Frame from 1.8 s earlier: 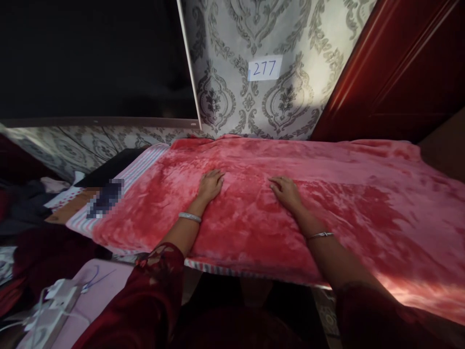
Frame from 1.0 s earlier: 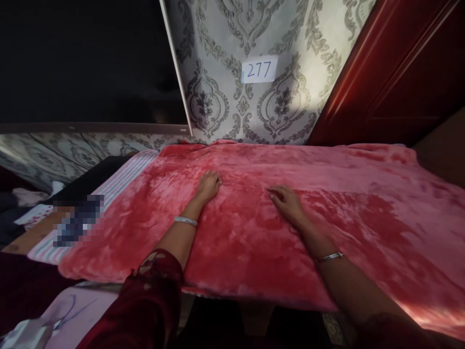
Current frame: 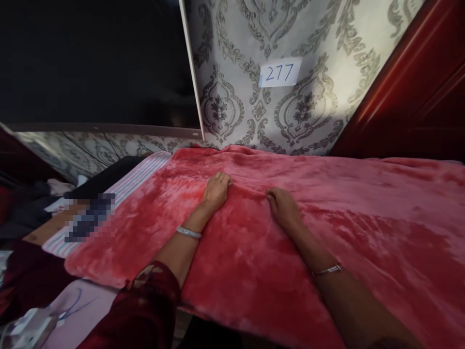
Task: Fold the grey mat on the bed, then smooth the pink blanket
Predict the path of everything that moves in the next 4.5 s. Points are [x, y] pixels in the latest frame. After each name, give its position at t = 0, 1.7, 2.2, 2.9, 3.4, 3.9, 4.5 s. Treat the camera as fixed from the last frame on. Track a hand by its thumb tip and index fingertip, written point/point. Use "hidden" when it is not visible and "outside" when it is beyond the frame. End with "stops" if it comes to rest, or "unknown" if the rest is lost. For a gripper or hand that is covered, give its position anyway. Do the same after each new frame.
pink fleece blanket: [262, 238] [265, 229] [269, 228] [267, 226] [265, 216] [265, 222] [264, 233]
left hand: [228, 181]/[230, 185] [161, 176]/[158, 173] [152, 178]/[154, 177] [145, 176]/[147, 179] [139, 171]/[145, 175] [172, 180]/[177, 179] [185, 184]/[190, 184]
right hand: [268, 196]/[263, 197] [264, 201]/[265, 206] [266, 199]/[267, 204] [266, 200]/[267, 204] [267, 201]/[266, 203] [265, 201]/[266, 205] [263, 196]/[263, 201]

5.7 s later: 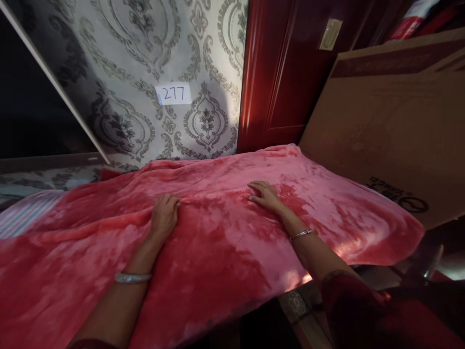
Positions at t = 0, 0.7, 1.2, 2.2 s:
pink fleece blanket: [214, 228] [217, 226] [223, 230] [224, 229]
left hand: [178, 202]/[181, 205] [178, 203]/[180, 207] [179, 207]/[182, 211] [100, 240]/[112, 232]
right hand: [248, 197]/[246, 188] [255, 186]/[252, 188] [257, 184]/[262, 196] [257, 192]/[260, 199]

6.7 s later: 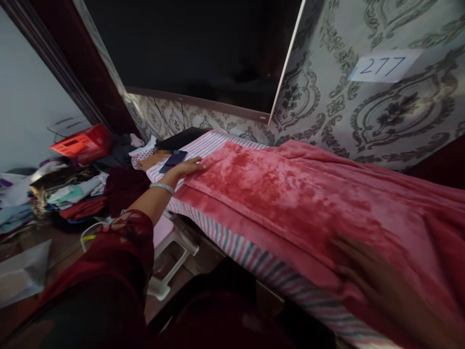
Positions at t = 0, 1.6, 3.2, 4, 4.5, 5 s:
pink fleece blanket: [349, 218] [354, 229] [308, 203] [309, 194] [326, 206] [328, 205]
left hand: [208, 168]/[205, 163] [195, 180]/[191, 172] [222, 155]/[225, 150] [205, 153]/[205, 149] [196, 163]/[193, 158] unknown
right hand: [349, 265]/[336, 247] [343, 290]/[332, 263] [335, 189]/[339, 188] [317, 179]/[316, 173] [313, 249]/[304, 232] outside

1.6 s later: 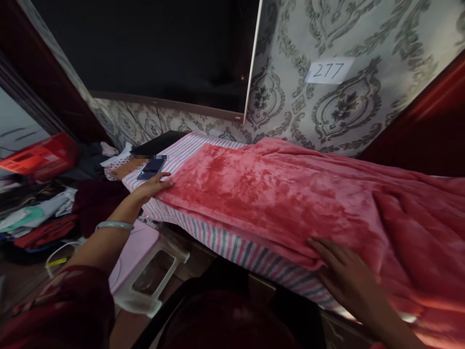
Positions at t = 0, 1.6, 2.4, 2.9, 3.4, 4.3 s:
pink fleece blanket: [320, 208] [285, 193] [285, 185] [298, 193] [299, 192] [301, 189]
left hand: [176, 184]/[173, 176] [203, 157]/[206, 152] [186, 156]/[186, 152] [177, 167]/[174, 162] unknown
right hand: [318, 263]/[307, 242] [306, 178]/[309, 177] [291, 171]/[290, 166] [292, 233]/[283, 219] outside outside

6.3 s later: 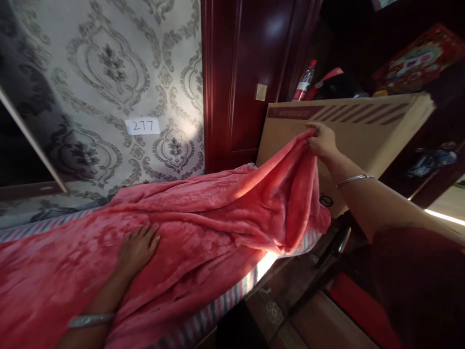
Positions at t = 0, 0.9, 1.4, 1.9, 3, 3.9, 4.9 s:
pink fleece blanket: [174, 242] [165, 252] [162, 249] [161, 252] [160, 254] [155, 256] [148, 265]
left hand: [155, 236]/[157, 227] [229, 230]/[223, 222] [229, 254]/[227, 254] [252, 255]/[248, 266] [219, 261]/[220, 266] [203, 272]/[199, 273] [213, 283]/[212, 284]
right hand: [310, 141]/[304, 131] [211, 196]/[202, 184] [262, 206]/[251, 198] [256, 201]/[251, 199] [263, 255]/[263, 244] [268, 260]/[267, 238] [220, 243]/[219, 244]

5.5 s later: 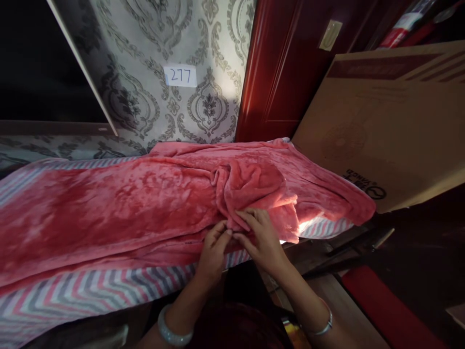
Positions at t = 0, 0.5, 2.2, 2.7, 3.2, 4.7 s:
pink fleece blanket: [185, 206] [192, 203] [207, 194] [215, 185] [216, 190] [228, 186]
left hand: [236, 229]/[236, 226] [232, 206]/[233, 196] [202, 164]/[200, 162] [192, 168]/[192, 160] [193, 168]/[194, 162] [205, 154]/[201, 155]
right hand: [236, 232]/[233, 213] [318, 182]/[316, 181] unknown

